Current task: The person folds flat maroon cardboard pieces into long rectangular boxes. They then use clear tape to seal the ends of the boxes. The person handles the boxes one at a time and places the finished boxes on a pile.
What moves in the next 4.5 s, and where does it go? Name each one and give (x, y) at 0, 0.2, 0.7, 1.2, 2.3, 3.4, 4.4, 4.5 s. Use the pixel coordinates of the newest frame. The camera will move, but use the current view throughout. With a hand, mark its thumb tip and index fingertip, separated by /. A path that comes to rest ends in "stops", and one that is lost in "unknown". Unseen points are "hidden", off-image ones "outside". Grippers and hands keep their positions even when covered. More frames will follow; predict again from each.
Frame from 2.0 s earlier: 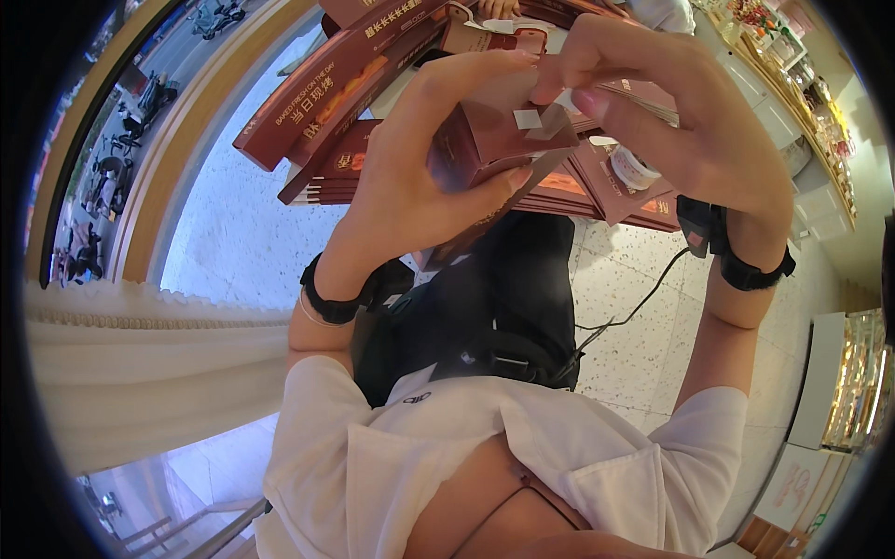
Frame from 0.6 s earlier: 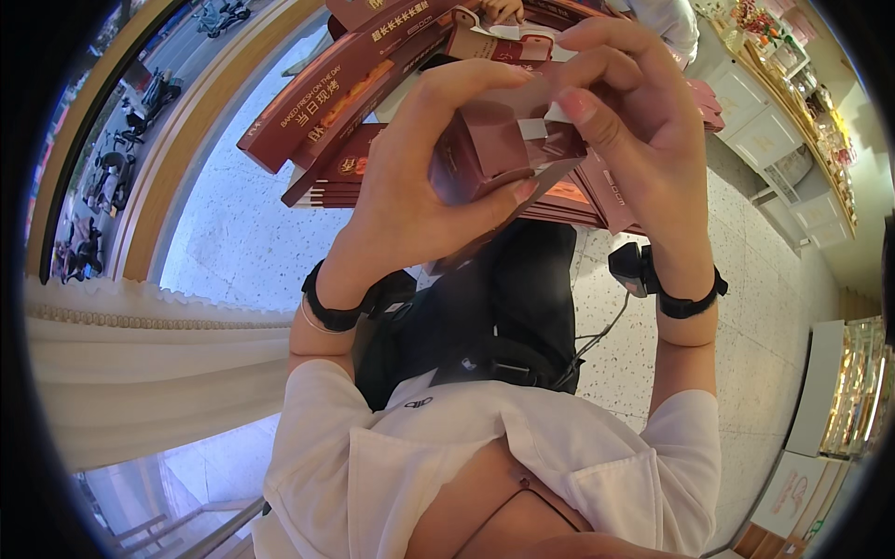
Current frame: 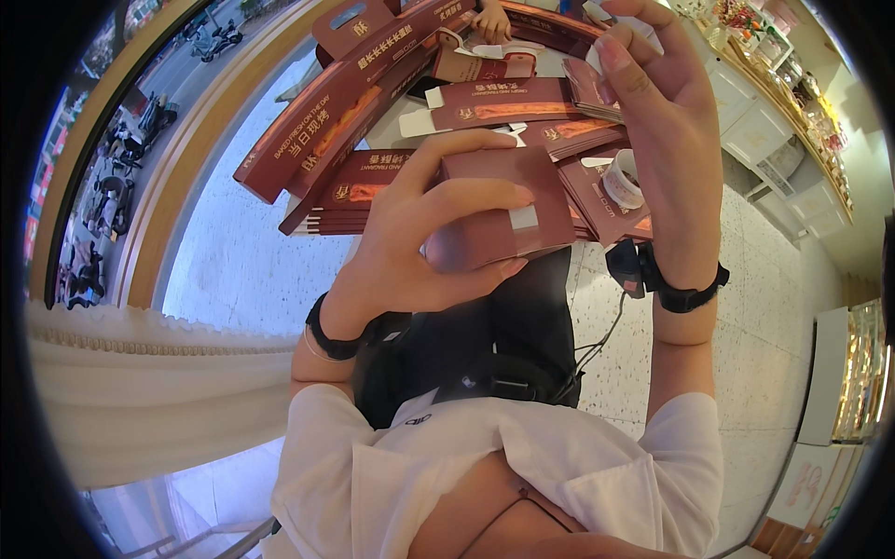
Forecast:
long maroon box with side flap: (492, 224) (491, 215) (489, 207) (487, 202) (302, 250) (240, 398) (423, 116) (426, 102)
clear tape strip with white tab: (596, 14) (603, 40) (618, 119) (576, 129) hidden hidden hidden hidden
left hand: (508, 258)/(533, 198) (502, 251)/(519, 180) (498, 247)/(554, 193) (499, 231)/(569, 177) (315, 230)/(272, 177) unknown
right hand: (605, 41)/(607, 15) (639, 60)/(620, 15) (639, 104)/(620, 63) (601, 109)/(575, 60) (593, 186)/(592, 167) (657, 242)/(659, 235) (782, 61)/(778, 59) (792, 56)/(789, 53)

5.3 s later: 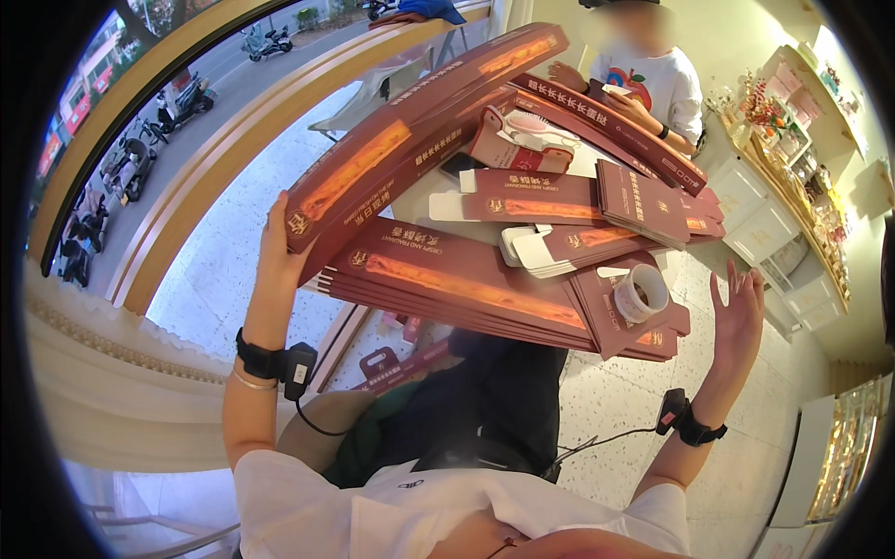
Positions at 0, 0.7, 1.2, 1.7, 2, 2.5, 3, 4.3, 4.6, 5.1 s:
long maroon box with side flap: (399, 126) (429, 128) (410, 142) (441, 129) (457, 119) stops
long maroon carton with white-lined end flaps: (573, 198) (573, 198) (573, 198) (573, 198) (573, 198) (577, 202) (586, 206) (613, 294) (520, 318) (379, 284)
clear tape strip with white tab: hidden hidden (678, 343) (680, 326) (685, 315) (693, 297) hidden hidden hidden hidden
left hand: (281, 191)/(297, 194) (348, 197)/(326, 195) (354, 223)/(317, 178) (360, 226)/(337, 184) (431, 257)/(431, 239) (484, 213)/(509, 178) (505, 209)/(508, 207) (292, 355)/(310, 313) (184, 420)/(183, 387) (144, 402)/(149, 383)
right hand: (749, 281)/(748, 271) (738, 303)/(738, 291) (679, 343)/(685, 321) (679, 336)/(686, 321) (655, 341)/(661, 318) (655, 332)/(668, 308) (668, 266)/(678, 242) (621, 227)/(620, 203) (620, 228)/(624, 201) (707, 219)/(716, 199)

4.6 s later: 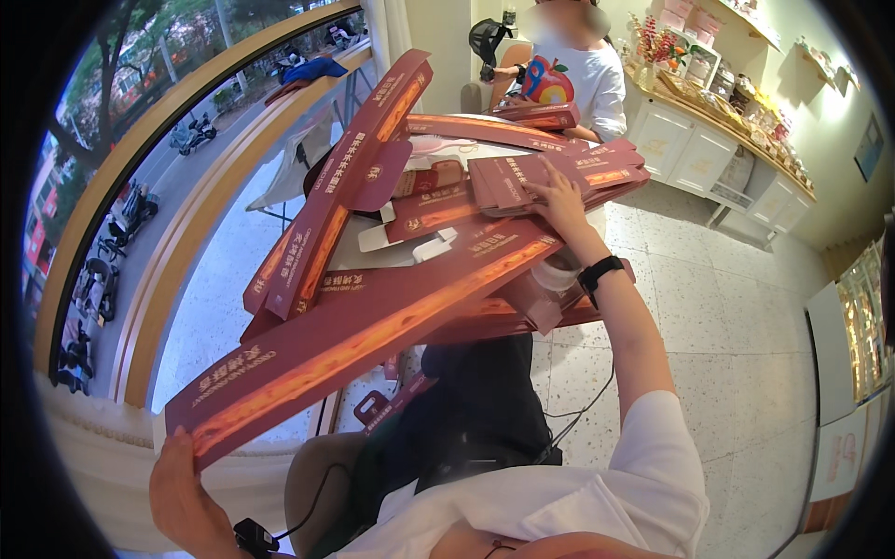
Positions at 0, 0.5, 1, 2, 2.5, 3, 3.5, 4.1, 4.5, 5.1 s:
long maroon carton with white-lined end flaps: (385, 314) (295, 324) (540, 321) (506, 284) (521, 307) (527, 327) (422, 288) (415, 282) (425, 267) (507, 308)
left hand: (182, 465)/(175, 436) (155, 470)/(157, 455) (285, 392)/(288, 390) (490, 372)/(436, 263) (482, 405)/(448, 287) (483, 418)/(451, 300) (413, 387)/(388, 294) (377, 282)/(388, 265) (416, 326)/(405, 293) (463, 348)/(451, 340)
right hand: (531, 210)/(526, 183) (595, 167)/(598, 146) (689, 273)/(657, 227) (561, 362)/(542, 278) (553, 384)/(525, 303) (560, 352)/(567, 251) (479, 257)/(459, 215) (495, 210)/(451, 216) (511, 188)/(471, 191) (588, 279)/(562, 237)

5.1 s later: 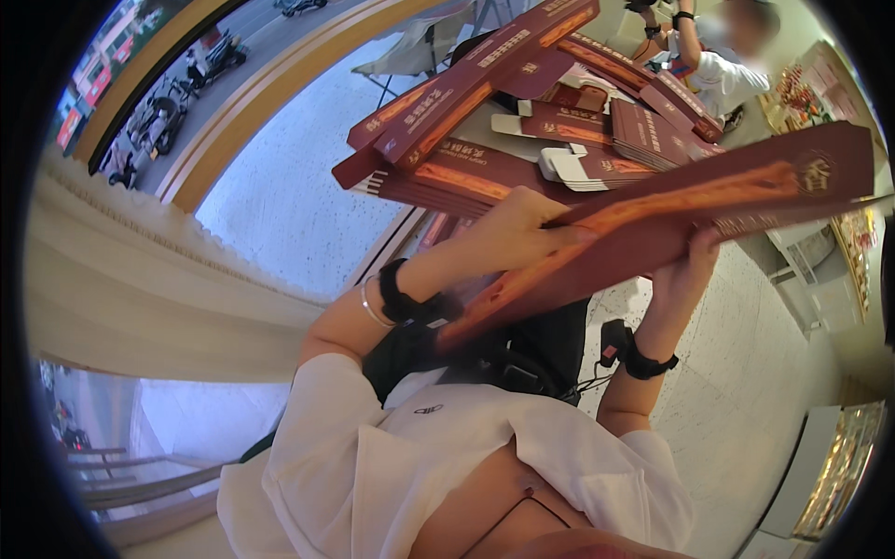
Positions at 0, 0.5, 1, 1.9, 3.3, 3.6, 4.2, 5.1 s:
long maroon carton with white-lined end flaps: (629, 231) (645, 289) (631, 285) (689, 245) (646, 269) (663, 245) (553, 175) (570, 320)
left hand: (588, 244)/(574, 235) (608, 299)/(617, 272) (598, 289)/(584, 277) (574, 283)/(563, 272) (616, 383)/(681, 157) (649, 328)/(701, 124) (573, 231)/(484, 122) (564, 360)/(566, 348)
right hand: (710, 236)/(696, 195) (733, 305)/(731, 242) (694, 289)/(692, 236) (714, 272)/(715, 238) (649, 248)/(637, 226) (669, 221)/(665, 176) (670, 274)/(686, 207) (658, 369)/(666, 309)

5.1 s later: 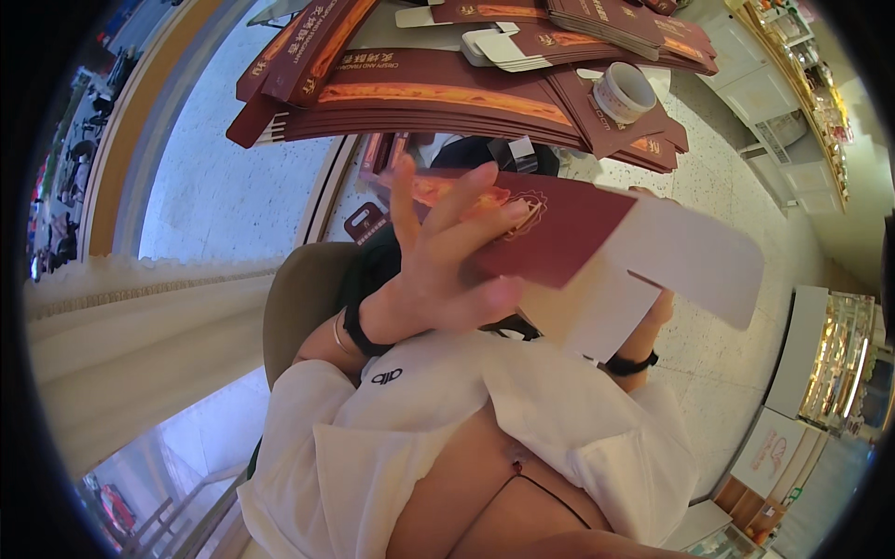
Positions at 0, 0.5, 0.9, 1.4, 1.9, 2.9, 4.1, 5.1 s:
long maroon carton with white-lined end flaps: (531, 231) (526, 202) (504, 174) (464, 153) (444, 132) (485, 120) (515, 128) (483, 179)
left hand: (534, 285)/(531, 278) (541, 258)/(537, 178) (530, 229)/(527, 193) (513, 221)/(515, 177) (507, 197)/(502, 140) (551, 177)/(510, 94) (507, 190)/(471, 58) (526, 213)/(521, 135)
right hand: (655, 276)/(651, 196) (612, 232)/(577, 150) (598, 163)/(565, 110) (536, 147)/(529, 117) (498, 240)/(484, 115) (523, 160)/(526, 99) (561, 173)/(592, 132) (580, 147)/(580, 133)

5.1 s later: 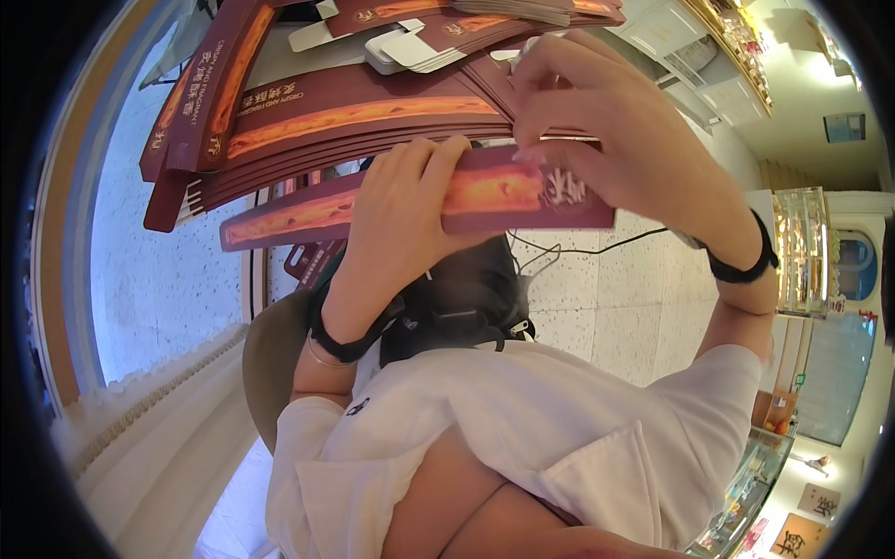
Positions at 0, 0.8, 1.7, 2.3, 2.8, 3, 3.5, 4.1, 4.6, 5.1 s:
long maroon carton with white-lined end flaps: (434, 200) (409, 168) (399, 229) (391, 241) (388, 242) (388, 240) (389, 238) (385, 246) stops
clear tape strip with white tab: hidden outside (474, 156) (472, 175) (465, 168) (455, 171) (442, 198) (447, 231) (475, 248) (451, 230)
left hand: (485, 223)/(465, 145) (440, 239)/(337, 132) (421, 229)/(402, 230) (411, 229)/(413, 253) (408, 236)/(410, 260) (410, 240)/(411, 263) (414, 261)/(405, 284) (402, 294)/(399, 321) (400, 295)/(394, 320) (413, 295)/(400, 321)
right hand: (545, 154)/(545, 141) (474, 92)/outside (484, 179)/(485, 152) (456, 203)/(473, 163) (447, 198)/(471, 151) (449, 196)/(473, 154) (462, 170)/(476, 147) (485, 170)/(498, 158) (492, 188)/(516, 155) (455, 217)/(500, 137)

